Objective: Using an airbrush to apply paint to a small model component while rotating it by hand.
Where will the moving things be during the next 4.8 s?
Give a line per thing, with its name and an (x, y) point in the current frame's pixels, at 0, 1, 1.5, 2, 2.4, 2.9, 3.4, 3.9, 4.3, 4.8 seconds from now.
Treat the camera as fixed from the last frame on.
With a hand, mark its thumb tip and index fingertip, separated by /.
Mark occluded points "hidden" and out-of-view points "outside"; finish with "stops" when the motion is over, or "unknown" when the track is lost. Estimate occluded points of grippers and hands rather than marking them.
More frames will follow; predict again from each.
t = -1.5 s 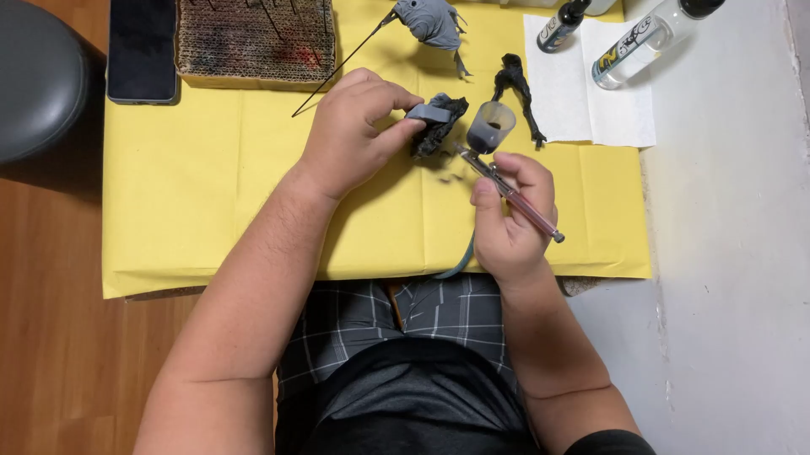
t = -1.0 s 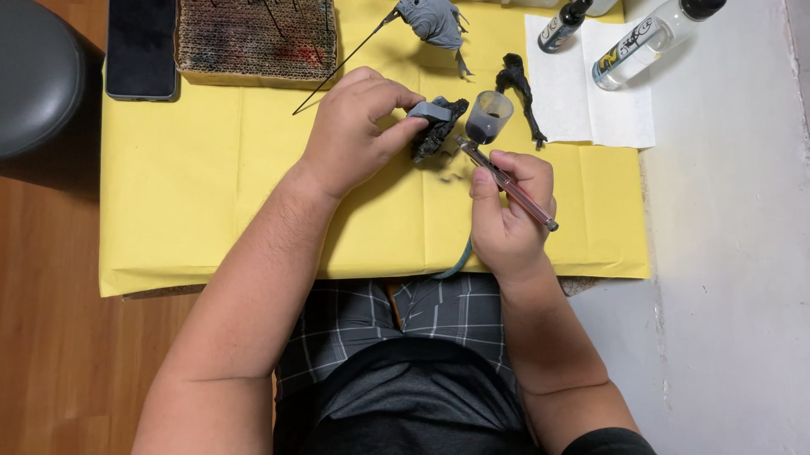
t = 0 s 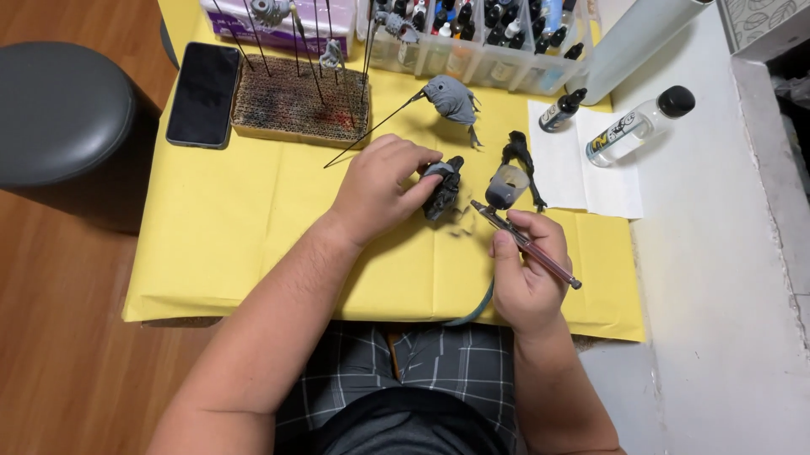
airbrush with pink handle and paint cup: (516, 236) (509, 247) (510, 250) (509, 251) (514, 254) (523, 242) (528, 254) (531, 246) (527, 239) (522, 240)
left hand: (436, 177)/(441, 157) (436, 175)/(437, 154) (436, 176)/(436, 153) (434, 172)/(433, 150) (436, 173)/(432, 151) (441, 175)/(428, 159) (441, 175)/(426, 159) (439, 178)/(414, 163) stops
right hand: (506, 230)/(513, 215) (497, 240)/(506, 232) (496, 245)/(506, 237) (498, 246)/(506, 238) (500, 245)/(511, 232) (511, 233)/(521, 222) (515, 246)/(526, 238) (517, 236)/(524, 221) (514, 230)/(524, 222) (511, 233)/(521, 226)

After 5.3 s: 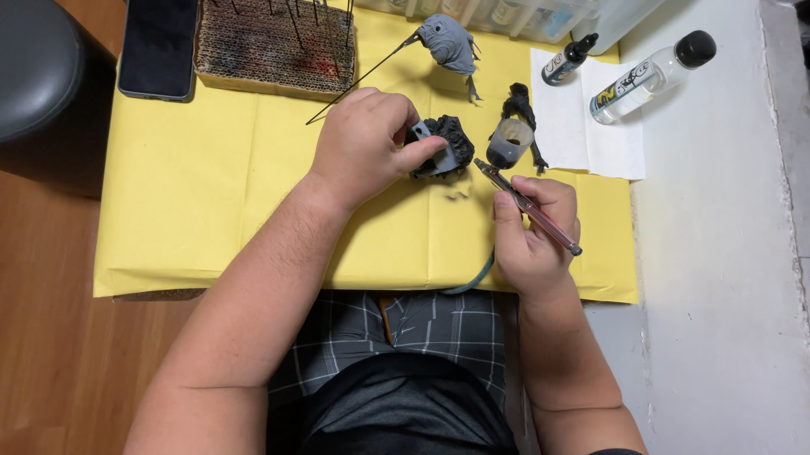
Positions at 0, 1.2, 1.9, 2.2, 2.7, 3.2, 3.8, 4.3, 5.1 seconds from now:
airbrush with pink handle and paint cup: (521, 201) (509, 208) (516, 185) (536, 199) (523, 211) (521, 208) (533, 204) (514, 220) (524, 210)
left hand: (440, 140)/(409, 125) (446, 141)/(411, 125) (441, 140)/(408, 126) (423, 122)/(411, 117) (415, 121)/(405, 118) (421, 120)/(402, 128) (419, 120)/(390, 133) stops
right hand: (512, 191)/(523, 183) (499, 197)/(506, 191) (504, 175)/(516, 160) (521, 188)/(531, 170) (508, 202)/(518, 193) (503, 201)/(520, 189) (516, 196)/(528, 179) (499, 215)/(514, 203) (507, 204)/(526, 197)

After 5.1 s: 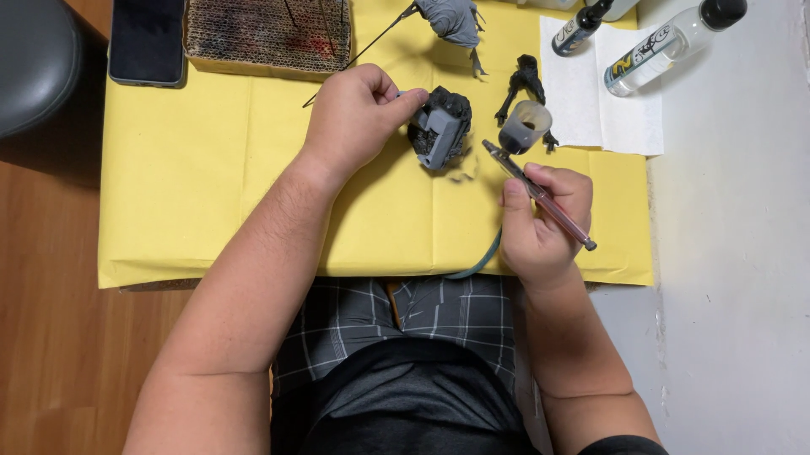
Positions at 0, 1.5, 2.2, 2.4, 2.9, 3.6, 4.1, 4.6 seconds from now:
left hand: (421, 96)/(384, 111) (420, 90)/(381, 108) (438, 122)/(402, 107) (446, 130)/(401, 109) (445, 136)/(404, 111) (450, 136)/(425, 113) (455, 148)/(415, 119) (443, 126)/(443, 116)
right hand: (514, 183)/(533, 175) (505, 190)/(524, 177) (512, 194)/(525, 173) (501, 184)/(514, 166) (497, 172)/(514, 157) (516, 168)/(532, 146) (497, 183)/(513, 166) (507, 175)/(517, 151)

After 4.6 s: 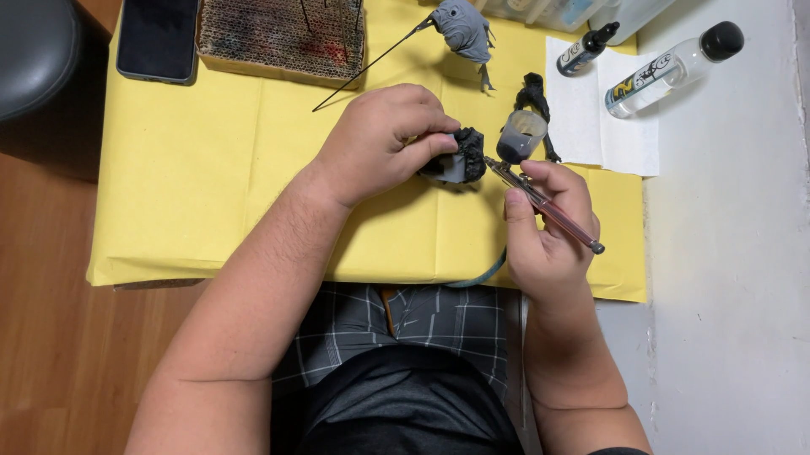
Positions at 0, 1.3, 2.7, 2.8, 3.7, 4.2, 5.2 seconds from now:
black and grey model base: (456, 155) (452, 154) (432, 152) stops
airbrush with pink handle and paint cup: (535, 198) (517, 186) (501, 187) (494, 183) (512, 186) (509, 182) (507, 179)
left hand: (456, 141)/(457, 130) (450, 145)/(450, 134) (435, 108)/(420, 119) (433, 108)/(419, 119) (437, 113)/(420, 122) stops
right hand: (517, 192)/(528, 168) (498, 181)/(515, 165) (480, 180)/(489, 163) (475, 177)/(484, 163) (491, 180)/(502, 157) (491, 177)/(503, 168) (489, 174)/(501, 164)

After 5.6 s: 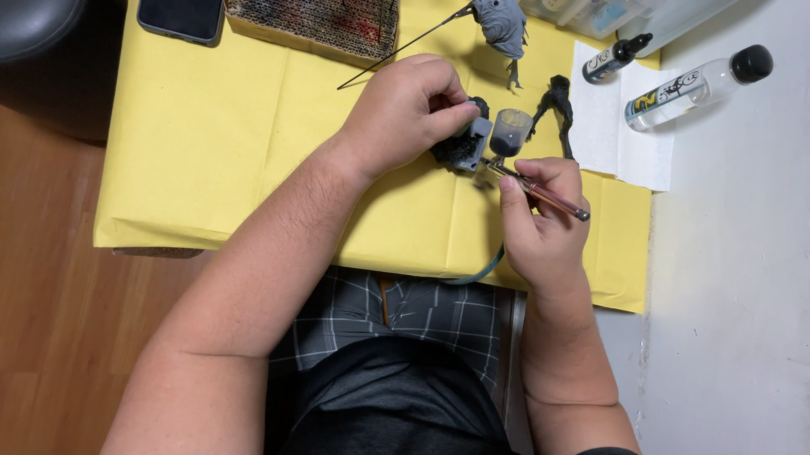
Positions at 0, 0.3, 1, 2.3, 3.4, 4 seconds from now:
airbrush with pink handle and paint cup: (528, 186) (521, 191) (555, 210) (555, 215) (510, 182) (507, 181)
left hand: (472, 110)/(452, 113) (471, 108)/(452, 111) (442, 91)/(441, 93) (442, 113)/(448, 100) (447, 123)/(452, 108) (447, 122)/(451, 109)
right hand: (509, 180)/(522, 170) (500, 184)/(512, 172) (545, 203)/(558, 189) (545, 205)/(554, 190) (496, 171)/(500, 160) (493, 168)/(499, 161)

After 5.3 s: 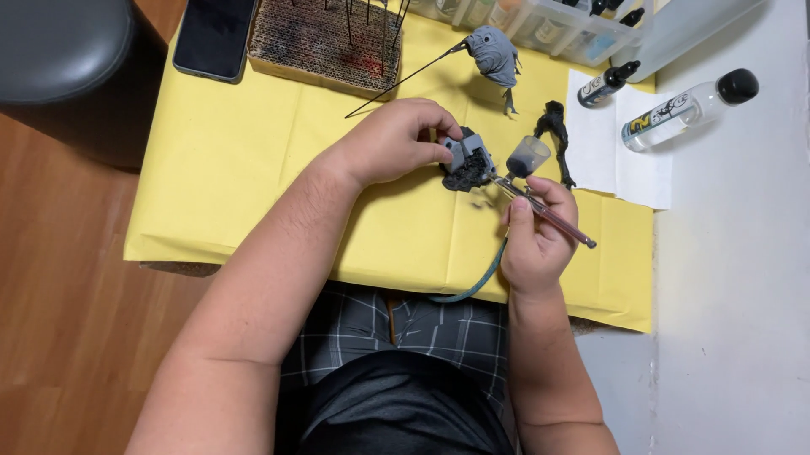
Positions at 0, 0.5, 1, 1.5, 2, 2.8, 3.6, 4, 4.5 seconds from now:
black and grey model base: (466, 161) (470, 158) (468, 159) (474, 168) (476, 165) (472, 162) (484, 155) (490, 164) (497, 191)
airbrush with pink handle and paint cup: (533, 203) (535, 218) (531, 214) (562, 224) (565, 226) (567, 228) stops
left hand: (447, 156)/(455, 138) (459, 145)/(455, 138) (457, 145)/(455, 139) (439, 148)/(453, 136) (444, 144)/(457, 137) (445, 139)/(456, 134) (449, 146)/(460, 141) (456, 161)/(467, 159) (470, 204)/(464, 209)
right hand: (524, 197)/(529, 180) (526, 214)/(541, 197) (522, 210)/(537, 200) (556, 217)/(568, 204) (557, 219)/(571, 206) (560, 221)/(576, 209) stops

